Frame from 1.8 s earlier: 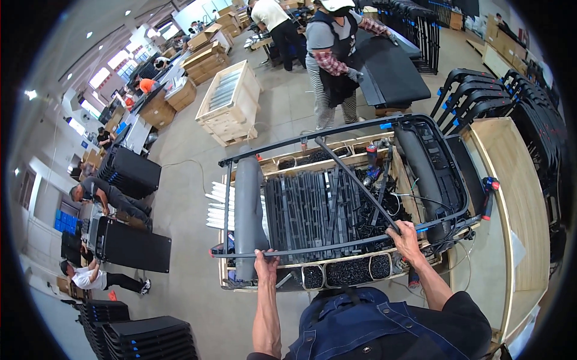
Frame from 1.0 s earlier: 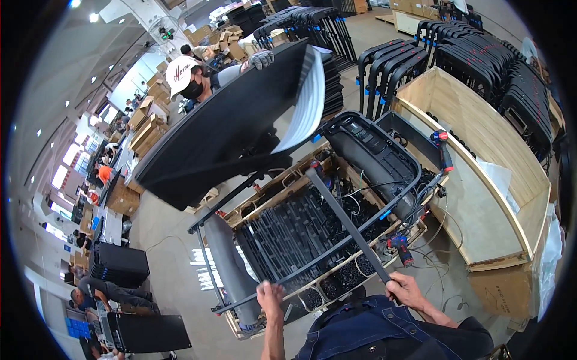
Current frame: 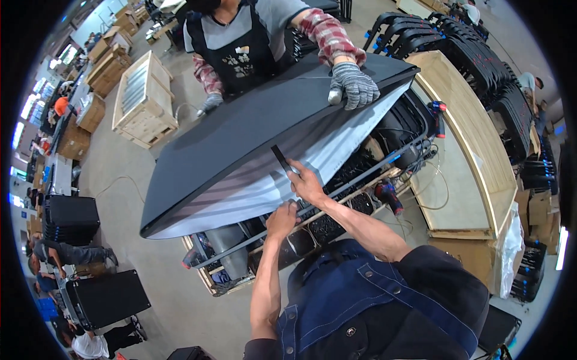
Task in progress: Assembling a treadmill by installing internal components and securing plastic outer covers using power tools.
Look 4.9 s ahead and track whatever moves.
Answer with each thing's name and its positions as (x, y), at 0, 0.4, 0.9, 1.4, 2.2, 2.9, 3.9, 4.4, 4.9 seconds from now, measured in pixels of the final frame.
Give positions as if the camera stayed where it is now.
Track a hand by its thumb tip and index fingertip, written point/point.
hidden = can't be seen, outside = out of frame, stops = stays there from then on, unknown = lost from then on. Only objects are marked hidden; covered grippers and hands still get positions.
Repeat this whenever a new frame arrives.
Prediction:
black metal crossbar: (286, 166) (283, 174) (294, 183) hidden hidden hidden hidden hidden hidden
treadmill deck with black belt: (261, 130) (265, 141) (282, 131) (285, 141) (280, 152) (294, 149) (279, 155) stops
black pneumatic driver: hidden hidden hidden hidden hidden hidden (423, 168) (467, 163) (469, 207)
left hand: (293, 204)/(292, 206) (280, 211)/(277, 205) (178, 214)/(184, 206) (215, 239)/(218, 239) (237, 253)/(246, 253) (219, 250)/(229, 244) (321, 274)/(318, 279) (279, 268)/(278, 271) (267, 254)/(263, 258)
right hand: (289, 174)/(289, 162) (286, 179)/(286, 166) (368, 120)/(360, 120) (404, 115)/(400, 125) (401, 141)/(407, 142) (404, 156)/(409, 150) (424, 162)/(426, 161) (466, 154)/(464, 154) (470, 195)/(463, 187)

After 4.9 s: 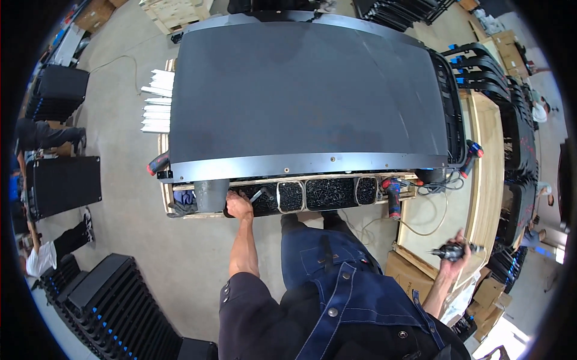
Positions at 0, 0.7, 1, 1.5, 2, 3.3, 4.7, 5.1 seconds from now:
black pneumatic driver: (453, 251) (419, 203) (425, 199) (426, 173) (355, 148) (371, 155) stops
small silver wrench: (256, 195) (256, 195) (256, 195) (256, 195) hidden (276, 236) (346, 233) (319, 245)
left hand: (243, 191)/(237, 194) (343, 223)/(347, 215) (361, 219)/(358, 212) (336, 174)/(346, 170) (251, 174)/(263, 167) (271, 225)/(267, 211) (344, 232)/(344, 228) (329, 206)/(324, 208)
right hand: (468, 246)/(464, 234) (430, 194)/(429, 169) (433, 187)/(432, 167) (406, 170)/(417, 145) (331, 168)/(325, 148) (293, 207)/(290, 202) (358, 225)/(350, 224) (351, 202)/(349, 194)

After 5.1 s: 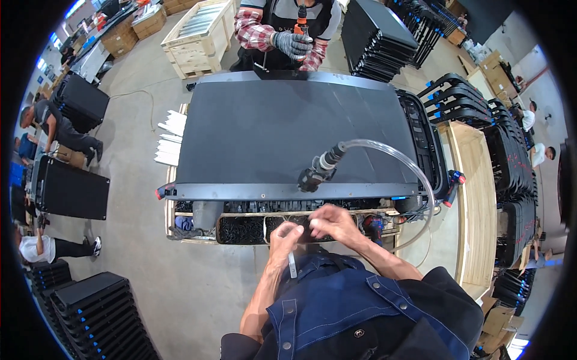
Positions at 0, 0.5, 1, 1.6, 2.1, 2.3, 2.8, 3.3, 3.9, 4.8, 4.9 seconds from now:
black pneumatic driver: (319, 171) (306, 177) (318, 169) (317, 171) (316, 169) (324, 165) (397, 207) (455, 257) (430, 219) (431, 212) (431, 212)
small silver wrench: (292, 263) (295, 229) (300, 222) (305, 224) (279, 227) (270, 227) (249, 229) stops
orange pneumatic screwdriver: hidden hidden hidden hidden hidden hidden hidden hidden (403, 220) (415, 222) (415, 223)
left hand: (301, 228)/(298, 231) (304, 193)/(310, 195) (303, 197)/(303, 197) (310, 201)/(309, 194) (298, 206)/(298, 206) (271, 218)/(267, 214) (289, 204)/(293, 203) (286, 203)/(290, 202) (292, 264)/(293, 266) (298, 230)/(287, 221) (302, 229)/(291, 221)
right hand: (316, 221)/(315, 215) (290, 193)/(295, 161) (298, 183)/(307, 163) (298, 186)/(307, 168) (298, 174)/(307, 151) (304, 167)/(315, 150) (389, 201)/(395, 191) (447, 251)/(451, 255) (423, 221)/(427, 220) (404, 223)/(407, 219) (410, 226)/(412, 223)

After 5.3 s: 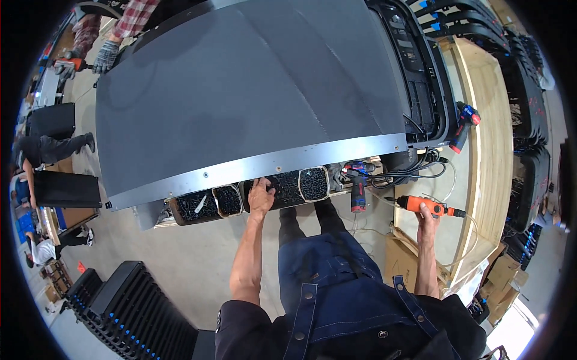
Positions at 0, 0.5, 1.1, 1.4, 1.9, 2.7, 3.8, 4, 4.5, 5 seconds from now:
orange pneumatic screwdriver: (426, 206) (418, 225) (428, 268) (404, 260) (390, 240) (483, 194) (442, 147) (449, 150) (459, 194) (444, 211)
left hand: (273, 190)/(268, 181) (265, 194)/(267, 184) (264, 183)/(270, 183) (262, 191)/(269, 188) (295, 216)/(300, 215) (376, 157)/(382, 165) (355, 185)/(371, 189) (342, 186)/(355, 189) (323, 196)/(331, 193) (315, 199)/(329, 199)
right hand: (424, 204)/(425, 199) (420, 224)/(421, 216) (453, 264)/(447, 245) (428, 251)/(423, 235) (391, 226)/(399, 201) (459, 183)/(474, 162) (407, 150)/(414, 130) (414, 158)/(422, 131) (444, 190)/(450, 162) (434, 207)/(441, 180)

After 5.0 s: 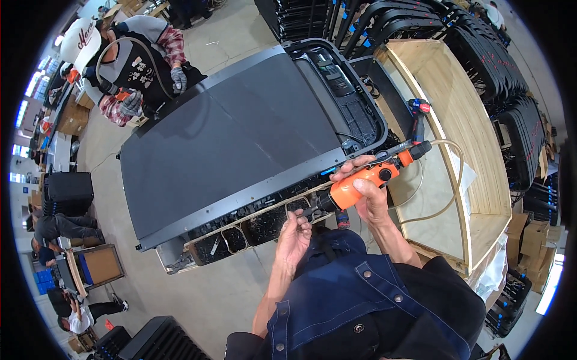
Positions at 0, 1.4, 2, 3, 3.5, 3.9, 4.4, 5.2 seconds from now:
orange pneumatic screwdriver: (362, 183) (241, 200) (239, 190) (234, 210) (157, 236) (157, 232) (152, 228) (147, 241)
left hand: (287, 213)/(299, 211) (260, 196)/(272, 197) (256, 221)/(266, 220) (217, 234)/(223, 231) (195, 224)/(201, 227) (199, 243)/(206, 240) (187, 246)/(192, 244) (168, 249)/(173, 246)
right hand: (356, 184)/(357, 163) (228, 207)/(223, 191) (228, 202)/(219, 187) (222, 209)/(227, 188) (155, 242)/(148, 229) (159, 239)/(149, 233) (153, 235)/(145, 219) (145, 247)/(142, 229)

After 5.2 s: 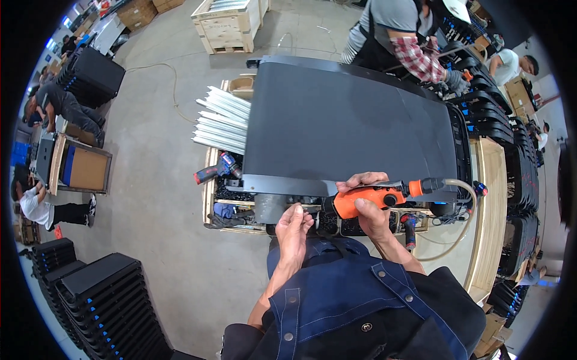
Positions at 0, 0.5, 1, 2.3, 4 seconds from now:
orange pneumatic screwdriver: (374, 197) (259, 180) (245, 185) (431, 253) hidden
left hand: (295, 208)/(300, 206) (256, 186)/(264, 194) (260, 195)/(269, 203) (348, 227)/(350, 223) (491, 168)/(488, 166)
right hand: (356, 202)/(364, 179) (240, 191)/(236, 173) (231, 196)/(223, 179) (433, 245)/(434, 247) (477, 199)/(473, 197)

